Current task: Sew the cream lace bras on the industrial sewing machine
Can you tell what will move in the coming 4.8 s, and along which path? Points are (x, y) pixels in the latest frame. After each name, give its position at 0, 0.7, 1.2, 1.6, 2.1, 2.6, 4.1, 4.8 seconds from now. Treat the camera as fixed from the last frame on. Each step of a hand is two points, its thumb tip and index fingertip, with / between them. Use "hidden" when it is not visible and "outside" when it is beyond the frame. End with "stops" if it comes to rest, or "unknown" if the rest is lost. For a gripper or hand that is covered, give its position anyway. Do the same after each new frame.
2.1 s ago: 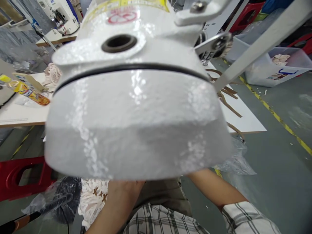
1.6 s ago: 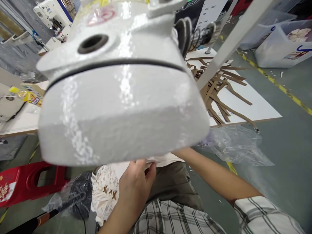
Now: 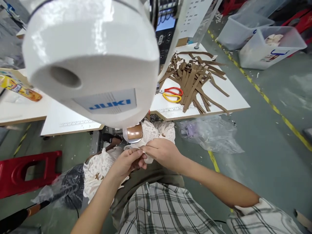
cream lace bra: (155, 138) (150, 138) (149, 142) (148, 142) (151, 139) (145, 143) (144, 144) (143, 145)
red and yellow scissors: (170, 95) (170, 95) (170, 95) (170, 95) (170, 95) (173, 113) (144, 164) (169, 140)
left hand: (144, 150)/(145, 160) (140, 150)/(140, 160) (142, 156)/(143, 164) (142, 156)/(139, 166) (140, 147)/(139, 156) (131, 147)/(133, 155) (128, 150)/(130, 158) (126, 147)/(129, 155)
right hand: (146, 151)/(145, 152) (143, 152)/(140, 154) (144, 154)/(146, 156) (142, 152)/(144, 155) (153, 134)/(148, 134) (177, 113)/(176, 107) (155, 170)/(148, 157) (167, 138)/(166, 131)

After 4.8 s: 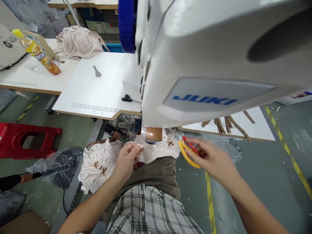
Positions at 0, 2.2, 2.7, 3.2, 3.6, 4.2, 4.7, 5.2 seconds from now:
cream lace bra: (158, 147) (152, 142) (152, 141) (155, 140) (161, 138) (170, 137) (172, 138) (180, 146)
red and yellow scissors: (189, 150) hidden hidden hidden (201, 97) stops
left hand: (140, 144)/(140, 152) (151, 150)/(148, 132) (149, 149)/(148, 131) (151, 149)/(150, 130) (152, 148)/(147, 130) (152, 145)/(146, 129) (155, 156)/(143, 131) (158, 179)/(162, 161)

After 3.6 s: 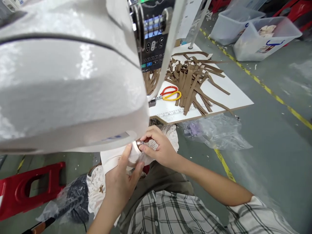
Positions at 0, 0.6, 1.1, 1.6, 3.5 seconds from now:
cream lace bra: (141, 150) (150, 146) (152, 147) (162, 151) (173, 141)
left hand: (138, 162)/(129, 146) (136, 159)/(127, 145) (144, 169)/(123, 149) (153, 193)/(150, 173) (132, 152)/(136, 144)
right hand: (141, 145)/(142, 141) (143, 149)/(144, 143) (146, 156)/(146, 147) (156, 157)/(150, 158) (245, 122)/(247, 128)

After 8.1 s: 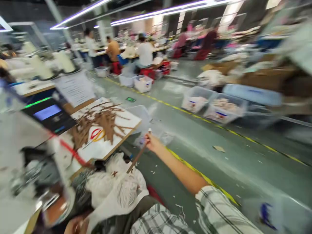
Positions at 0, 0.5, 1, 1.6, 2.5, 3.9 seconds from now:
cream lace bra: hidden (91, 224) (89, 231) (88, 224) (85, 215) (79, 226)
brown fabric strap: (138, 156) (92, 192) (90, 194) (86, 199) (82, 200) (80, 201)
right hand: (140, 130)/(139, 129) (90, 208)/(93, 212) (84, 222)/(86, 223) outside outside (71, 225)/(72, 228)

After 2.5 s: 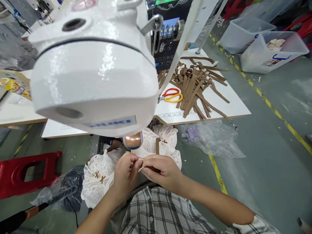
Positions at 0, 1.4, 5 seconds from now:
cream lace bra: (158, 162) (152, 165) (143, 181)
right hand: (145, 168)/(141, 173) (146, 159)/(144, 160) (125, 191)/(122, 177)

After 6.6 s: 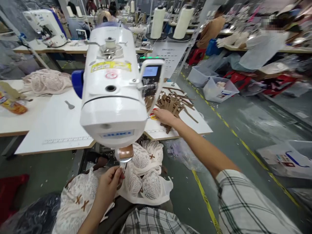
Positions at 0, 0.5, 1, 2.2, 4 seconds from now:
cream lace bra: (145, 185) (136, 189) (132, 190) (137, 185) (138, 161)
red and yellow scissors: (154, 116) (141, 184) (135, 185) (148, 161) hidden
brown fabric strap: (125, 168) (123, 170) (122, 172) (117, 173) hidden
left hand: (123, 167)/(124, 176) (118, 167)/(122, 172) (117, 168)/(118, 176) (110, 168)/(113, 164) (123, 156)/(125, 153)
right hand: (158, 116)/(154, 112) (152, 185)/(148, 174) (143, 185)/(139, 176) (153, 158)/(151, 152) unknown

